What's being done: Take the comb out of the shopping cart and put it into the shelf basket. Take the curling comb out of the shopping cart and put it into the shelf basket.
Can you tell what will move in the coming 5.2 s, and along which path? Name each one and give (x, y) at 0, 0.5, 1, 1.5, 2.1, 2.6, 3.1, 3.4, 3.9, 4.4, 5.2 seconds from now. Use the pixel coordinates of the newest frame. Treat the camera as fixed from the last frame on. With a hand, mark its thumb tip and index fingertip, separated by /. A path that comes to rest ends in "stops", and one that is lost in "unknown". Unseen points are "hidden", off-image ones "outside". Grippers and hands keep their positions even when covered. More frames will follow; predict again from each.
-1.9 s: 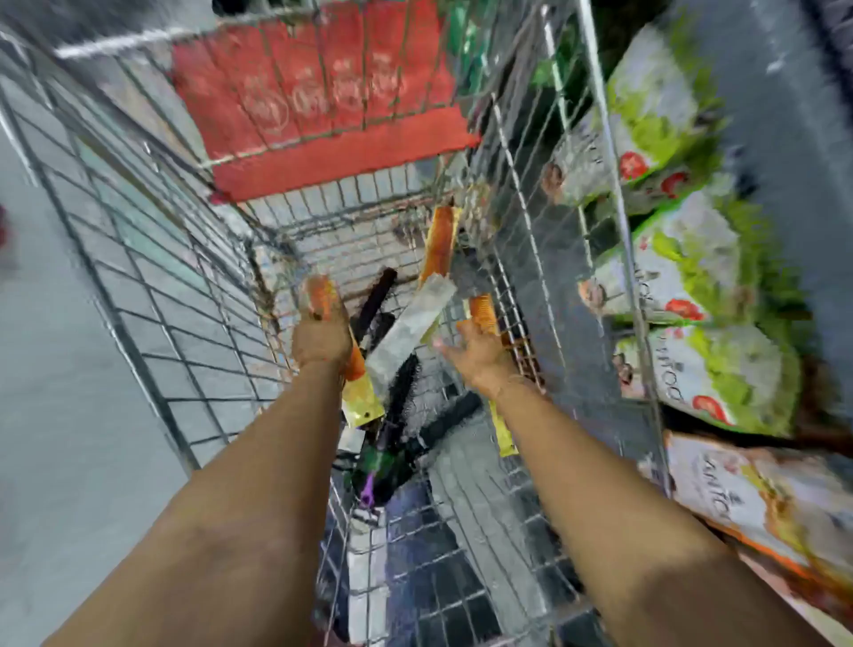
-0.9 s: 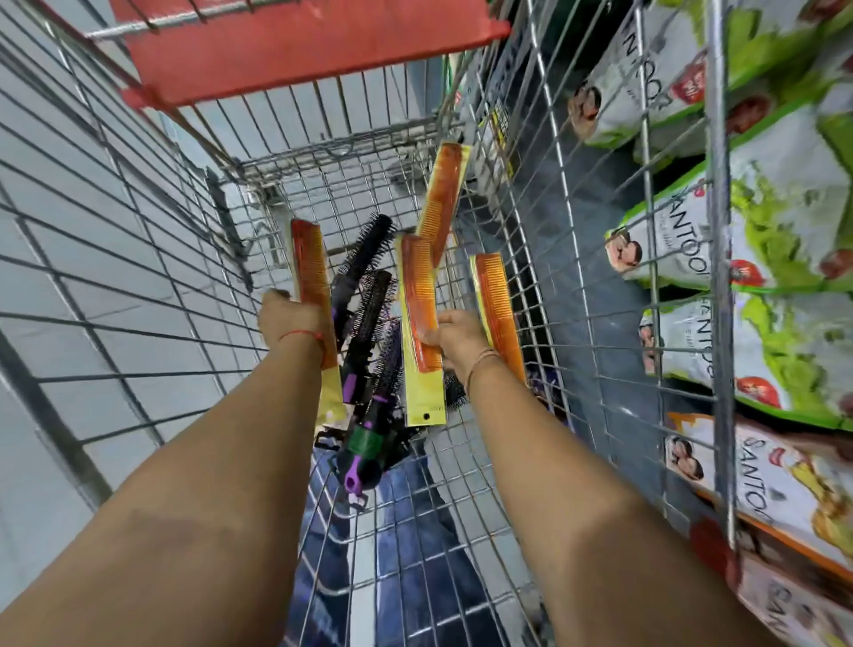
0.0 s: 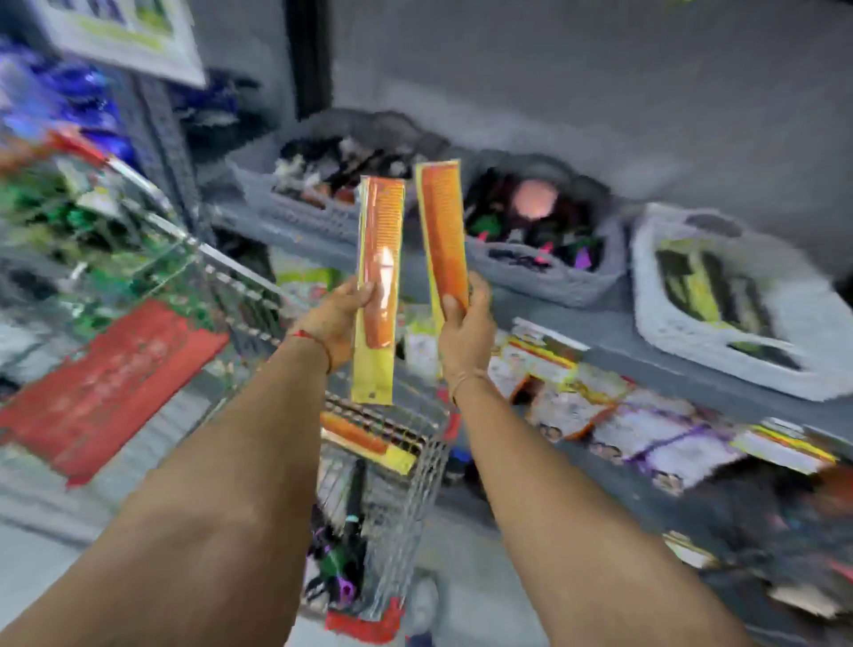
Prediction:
orange comb in yellow packet: (378, 287) (749, 222) (674, 278) stops
orange comb in yellow packet: (443, 253) outside (804, 310) (779, 305) hidden hidden hidden hidden hidden hidden (772, 307)
purple-handled round curling brush: (336, 560) (336, 560) (336, 560) (336, 560) (336, 560) (336, 560) (322, 515) (304, 499) (316, 497) (277, 444) (488, 214)
teal-handled round curling brush: (355, 514) (355, 514) (355, 514) (355, 514) (355, 514) (355, 514) (349, 487) (332, 478) (340, 473) (322, 427) (542, 236)
left hand: (375, 285)/(388, 287) (716, 226)/(750, 216) (674, 265)/(652, 256) (696, 231)/(678, 217) (292, 350)/(304, 371) (271, 449)/(252, 470) (321, 492)/(296, 506) (300, 468)/(276, 491) (334, 511)/(304, 509) (307, 475)/(297, 456) (466, 247)/(472, 236)
right hand: (451, 300)/(464, 277) outside (795, 319)/(792, 319) (791, 270)/(797, 271) (347, 293)/(344, 323) (320, 444)/(343, 433) (321, 452)/(337, 430) (318, 455)/(326, 443) (347, 496)/(347, 477) (338, 453)/(332, 433) (525, 256)/(551, 236)

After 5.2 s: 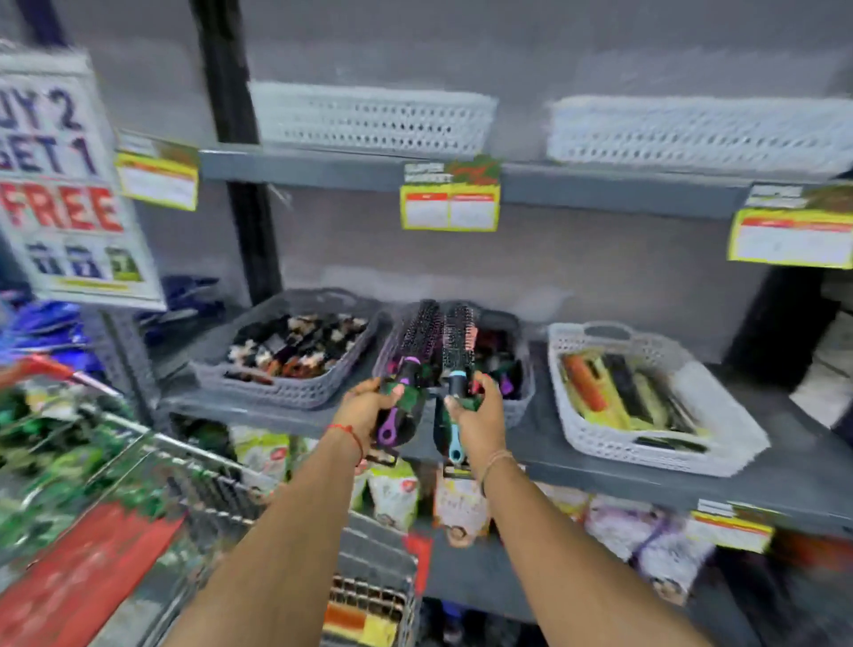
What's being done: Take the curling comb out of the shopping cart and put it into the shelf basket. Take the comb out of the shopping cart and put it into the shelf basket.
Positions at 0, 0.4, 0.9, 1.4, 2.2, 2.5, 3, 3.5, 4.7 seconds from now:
orange comb in yellow packet: (235, 625) (235, 625) (235, 625) (235, 625) (235, 625) (235, 625) (235, 625) outside outside
orange comb in yellow packet: (357, 622) (357, 622) (357, 622) (357, 622) (357, 622) (357, 622) (357, 622) (341, 620) (304, 584)
purple-handled round curling brush: (408, 372) (452, 309) (447, 353) (450, 361) (463, 376) stops
teal-handled round curling brush: (457, 380) (502, 328) (490, 358) (487, 365) (491, 376) stops
left hand: (400, 397)/(401, 389) (445, 314)/(447, 322) (448, 360)/(428, 363) (441, 372)/(423, 367) (239, 373)/(243, 380) (167, 586)/(176, 596) outside outside (231, 646)/outside
right hand: (448, 398)/(468, 376) (505, 322)/(502, 330) (496, 364)/(495, 363) (494, 375)/(502, 377) (343, 320)/(346, 330) (235, 502)/(244, 531) (259, 636)/(252, 624) (326, 632)/(323, 600) (299, 582)/(304, 606)

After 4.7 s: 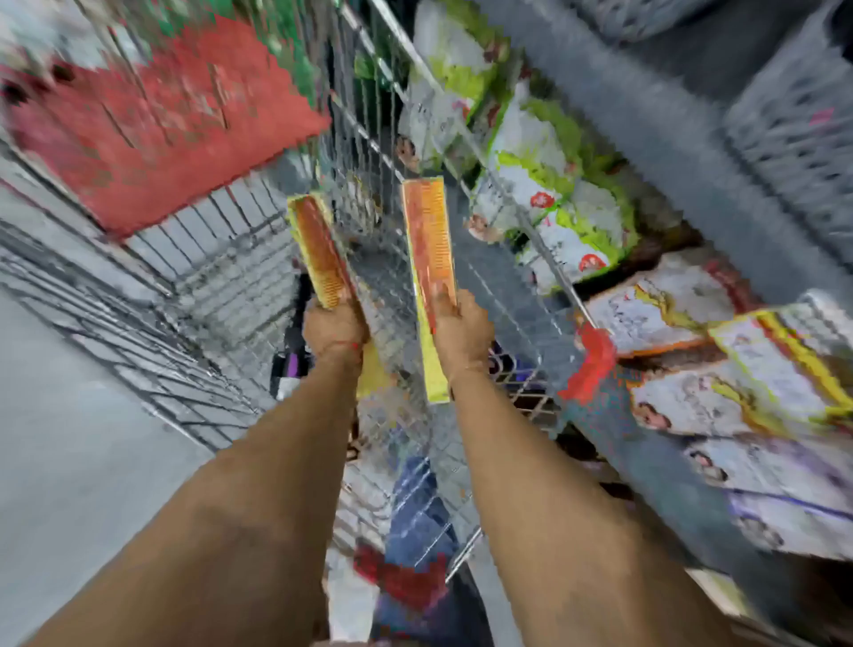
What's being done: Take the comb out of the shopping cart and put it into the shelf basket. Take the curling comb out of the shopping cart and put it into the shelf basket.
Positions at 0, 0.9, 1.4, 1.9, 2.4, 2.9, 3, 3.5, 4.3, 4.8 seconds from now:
orange comb in yellow packet: (333, 287) outside outside outside outside stops
orange comb in yellow packet: (431, 283) outside outside outside outside stops
black and purple curling brush: (293, 344) (293, 344) (293, 344) (293, 344) (293, 344) (293, 344) (293, 344) (291, 325) (329, 322) (321, 302)
black and purple curling brush: (329, 366) (329, 366) (329, 366) (329, 366) (329, 366) (329, 366) (329, 366) (327, 368) (369, 286) (383, 271)
left hand: (343, 291)/(330, 305) outside outside outside outside (276, 186)/(277, 220) (280, 233)/(290, 261) (307, 344)/(270, 332) (350, 333)/(319, 345) (347, 339)/(330, 330)
right hand: (435, 283)/(431, 311) outside outside outside outside (409, 217)/(420, 234) (382, 249)/(393, 253) (320, 384)/(343, 353) (402, 298)/(399, 277) (389, 315)/(399, 300)

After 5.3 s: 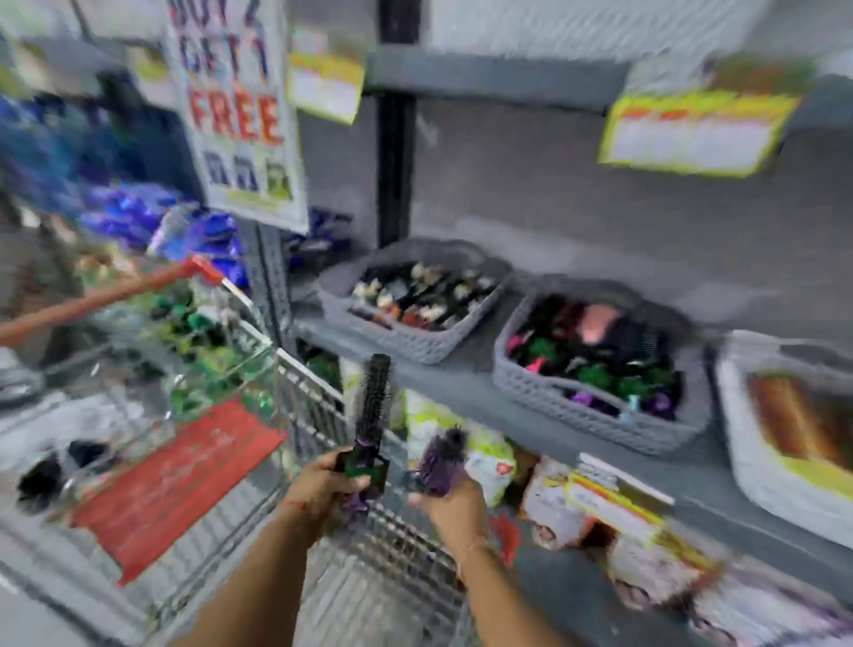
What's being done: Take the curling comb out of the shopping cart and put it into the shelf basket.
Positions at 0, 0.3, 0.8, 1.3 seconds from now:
black and purple curling brush: (367, 438) (498, 347) (574, 319) (567, 343)
black and purple curling brush: (439, 467) (573, 377) (673, 328) (655, 338)
left hand: (370, 497)/(381, 468) (501, 365)/(505, 371) (580, 317)/(556, 323) (575, 356)/(536, 361)
right hand: (403, 502)/(420, 485) (523, 397)/(545, 387) (640, 337)/(650, 350) (631, 351)/(658, 356)

